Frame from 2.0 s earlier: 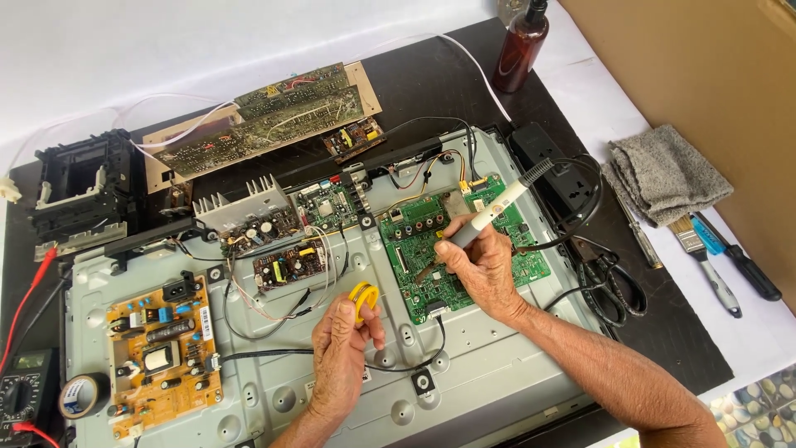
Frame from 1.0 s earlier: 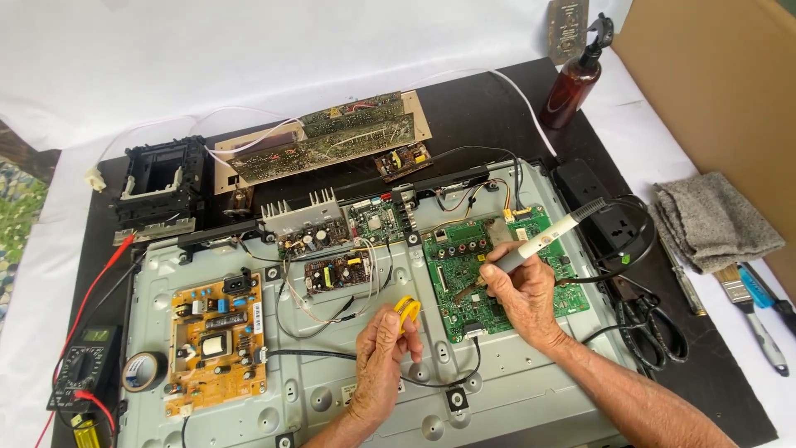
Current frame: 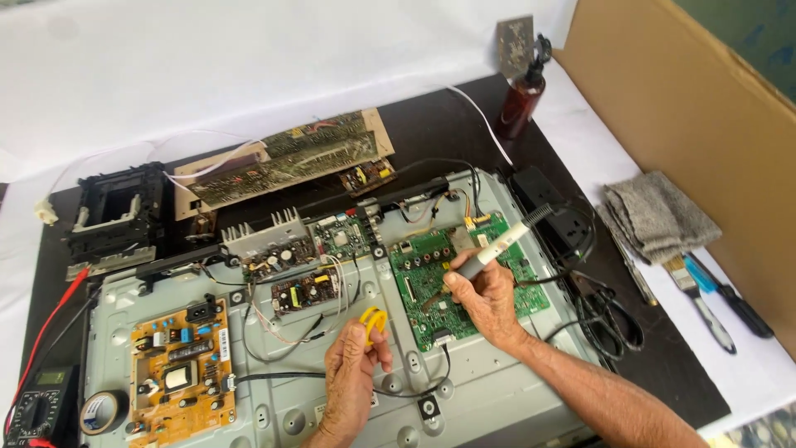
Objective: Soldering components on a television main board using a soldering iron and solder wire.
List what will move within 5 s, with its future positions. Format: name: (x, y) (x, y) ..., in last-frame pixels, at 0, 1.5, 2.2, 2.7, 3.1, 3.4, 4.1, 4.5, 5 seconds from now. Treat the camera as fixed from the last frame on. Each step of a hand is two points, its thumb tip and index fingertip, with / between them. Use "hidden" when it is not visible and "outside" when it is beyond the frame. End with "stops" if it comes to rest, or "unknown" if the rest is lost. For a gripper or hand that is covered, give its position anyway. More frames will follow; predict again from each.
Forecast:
white and grey soldering iron: (488, 254) (543, 208) (510, 216) (503, 220) (495, 222) stops
yellow solder wire spool: (372, 324) (371, 245) (398, 261) (396, 265) stops
left hand: (356, 329)/(379, 343) (350, 242)/(376, 265) (386, 259)/(400, 280) (385, 266)/(396, 289) (383, 267)/(394, 289) (385, 268)/(396, 290) (386, 276)/(398, 286) (387, 275)/(398, 286) (385, 271)/(396, 293)
right hand: (451, 276)/(451, 267) (495, 203)/(498, 195) (468, 227)/(475, 227) (458, 232)/(465, 229) (454, 237)/(461, 231) (452, 239)/(459, 230) (452, 243)/(456, 240) (453, 244)/(458, 238) (451, 239)/(457, 231)

